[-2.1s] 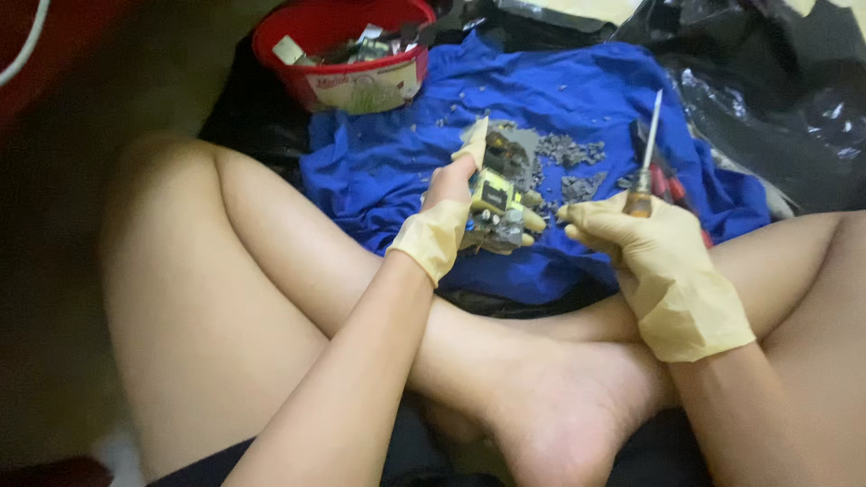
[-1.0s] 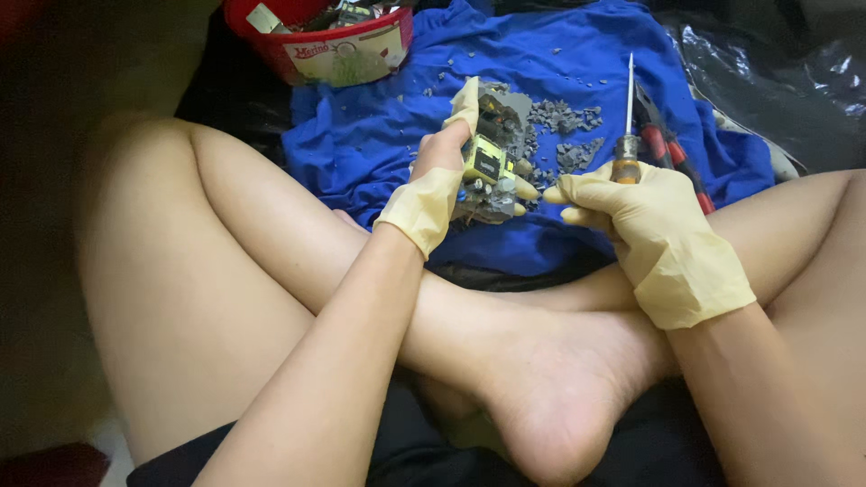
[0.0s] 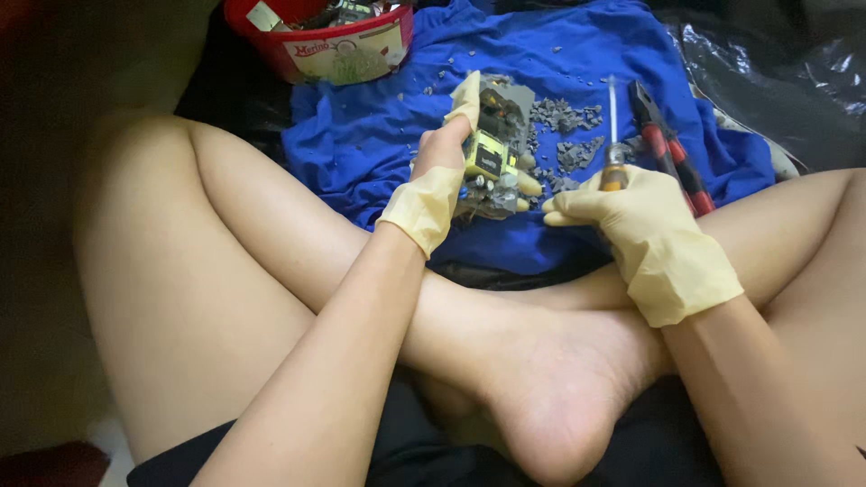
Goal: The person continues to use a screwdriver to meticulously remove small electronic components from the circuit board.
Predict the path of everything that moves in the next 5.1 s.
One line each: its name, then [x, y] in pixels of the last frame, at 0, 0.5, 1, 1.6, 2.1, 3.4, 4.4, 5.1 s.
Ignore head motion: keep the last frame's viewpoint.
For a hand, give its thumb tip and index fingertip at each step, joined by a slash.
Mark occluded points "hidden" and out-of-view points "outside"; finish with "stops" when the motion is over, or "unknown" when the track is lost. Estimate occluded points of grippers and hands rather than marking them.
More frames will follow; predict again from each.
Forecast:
circuit board with grey potting and yellow transformer: [494, 147] [491, 131] [500, 134] [509, 134] [507, 134] [502, 131] [509, 138] [501, 131]
flathead screwdriver with amber handle: [614, 158] [583, 156] [587, 163] [583, 159] [583, 159] [587, 154] [596, 173] [595, 162]
left hand: [476, 127]/[458, 138] [468, 105]/[523, 120] [487, 101]/[523, 121] [495, 110]/[502, 123] [474, 101]/[558, 134] [468, 95]/[536, 123] [479, 105]/[488, 117] [471, 100]/[483, 108]
right hand: [550, 203]/[566, 200] [498, 214]/[525, 207] [520, 215]/[537, 209] [509, 212]/[524, 190] [513, 211]/[529, 194] [500, 204]/[525, 192] [551, 213]/[568, 209] [545, 234]/[561, 232]

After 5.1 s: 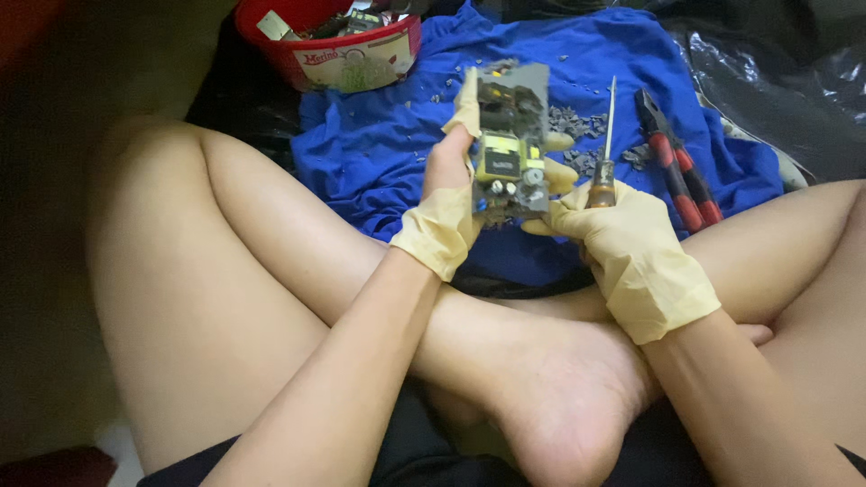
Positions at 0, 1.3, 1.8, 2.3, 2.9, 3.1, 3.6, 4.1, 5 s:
circuit board with grey potting and yellow transformer: [510, 142] [507, 136] [515, 144] [529, 153] [516, 148] [511, 149] [496, 145] [501, 145] [480, 146]
flathead screwdriver with amber handle: [604, 172] [608, 167] [603, 174] [612, 178] [613, 172] [612, 168] [597, 158] [614, 151] [547, 180]
left hand: [481, 112]/[492, 119] [478, 111]/[560, 140] [497, 109]/[499, 120] [502, 139]/[509, 153] [488, 120]/[507, 132] [488, 120]/[503, 131] [466, 120]/[489, 129] [468, 101]/[562, 143] [451, 117]/[481, 128]
right hand: [553, 243]/[569, 242] [555, 252]/[571, 258] [560, 247]/[576, 255] [559, 235]/[575, 245] [560, 231]/[577, 243] [558, 230]/[575, 243] [562, 196]/[587, 216] [554, 173]/[581, 197] [540, 191]/[559, 211]

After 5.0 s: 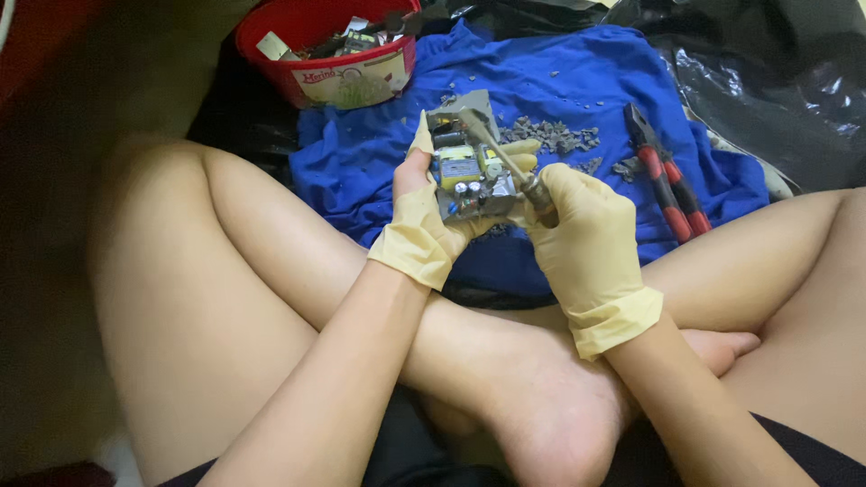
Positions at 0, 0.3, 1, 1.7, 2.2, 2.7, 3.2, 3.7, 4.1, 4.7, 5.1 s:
flathead screwdriver with amber handle: [533, 189] [519, 209] [527, 217] [591, 176] [532, 206] [541, 198] [533, 207] [580, 205] [607, 192] [579, 192] [575, 188]
left hand: [440, 130]/[470, 140] [426, 131]/[483, 150] [435, 135]/[476, 140] [425, 127]/[512, 146] [428, 126]/[524, 154] [429, 126]/[523, 152] [427, 126]/[518, 151] [430, 127]/[523, 150] [435, 133]/[522, 157] [421, 137]/[501, 146] [423, 134]/[505, 146]
right hand: [527, 201]/[545, 219] [508, 226]/[523, 222] [512, 192]/[519, 208] [555, 179]/[578, 210] [546, 192]/[526, 189] [546, 188]/[558, 215] [520, 209]/[536, 210] [549, 191]/[532, 191] [544, 189]/[583, 211] [559, 199]/[591, 128] [548, 201]/[571, 145]

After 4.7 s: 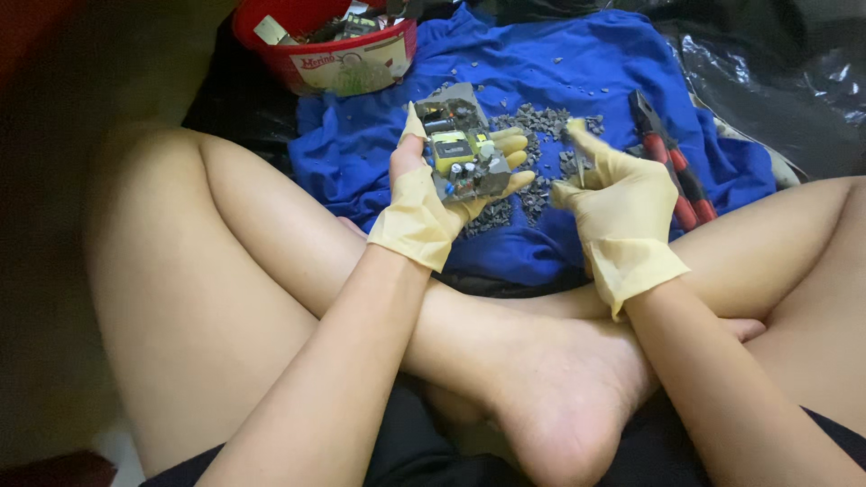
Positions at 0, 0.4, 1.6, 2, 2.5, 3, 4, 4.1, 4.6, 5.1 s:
circuit board with grey potting and yellow transformer: [460, 143] [462, 143] [458, 144] [435, 138] stops
flathead screwdriver with amber handle: [582, 179] [578, 175] [571, 205] [524, 214] [531, 226] stops
left hand: [422, 124]/[503, 133] [424, 120]/[507, 133] [419, 132]/[490, 132] [394, 130]/[468, 112] [400, 135]/[463, 112] [394, 125]/[472, 116] [392, 128]/[465, 119] [401, 136]/[465, 117] [390, 130]/[466, 119] [389, 127]/[468, 121]
right hand: [562, 186]/[595, 114] [551, 188]/[574, 132] [547, 192]/[543, 187] [491, 236]/[485, 225] [512, 206]/[519, 202] [599, 144]/[596, 146] [596, 151]/[594, 178] [599, 149]/[597, 176] [608, 145]/[605, 170] [623, 145]/[628, 161]

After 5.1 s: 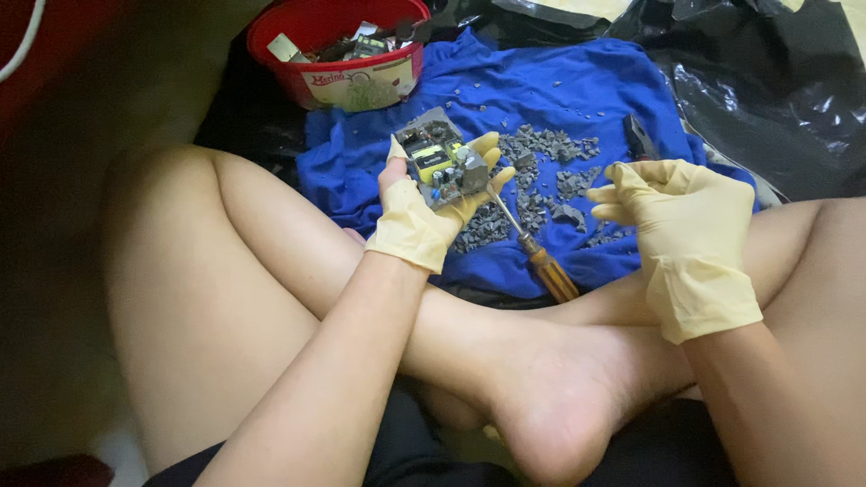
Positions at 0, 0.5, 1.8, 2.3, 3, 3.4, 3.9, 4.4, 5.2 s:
right hand: [616, 168]/[621, 183] [614, 167]/[613, 176] [602, 178]/[599, 189] [589, 182]/[587, 192] [568, 195]/[569, 205] [561, 200]/[563, 212] [550, 216]/[553, 226] [542, 233]/[540, 238] [540, 215]/[544, 265]

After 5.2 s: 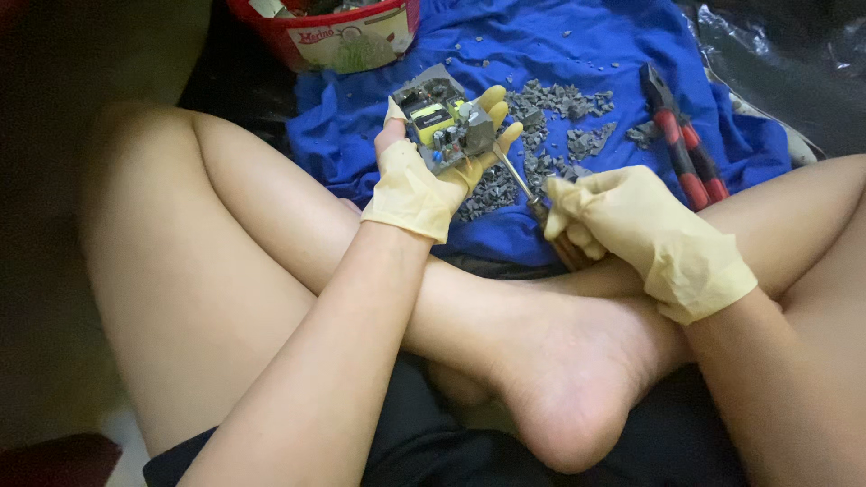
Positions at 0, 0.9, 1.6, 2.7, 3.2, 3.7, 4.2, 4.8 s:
circuit board with grey potting and yellow transformer: [442, 119] [444, 119] [457, 103] [472, 126] [444, 115] [439, 111] [429, 101] [421, 106]
flathead screwdriver with amber handle: [536, 207] [529, 198] [583, 167] [539, 236] [498, 230] [485, 221] [482, 219] [494, 213]
left hand: [395, 102]/[468, 92] [393, 104]/[476, 95] [417, 73]/[514, 96] [441, 110]/[432, 143] [412, 133]/[415, 124] [404, 108]/[401, 136] [398, 148]/[405, 114] [392, 137]/[402, 119]
right hand: [547, 181]/[552, 235] [494, 189]/[493, 203] [578, 159]/[556, 146] [507, 225]/[491, 219] [470, 206]/[469, 205] [435, 209]/[437, 200] [449, 199]/[448, 178] [472, 191]/[466, 155]

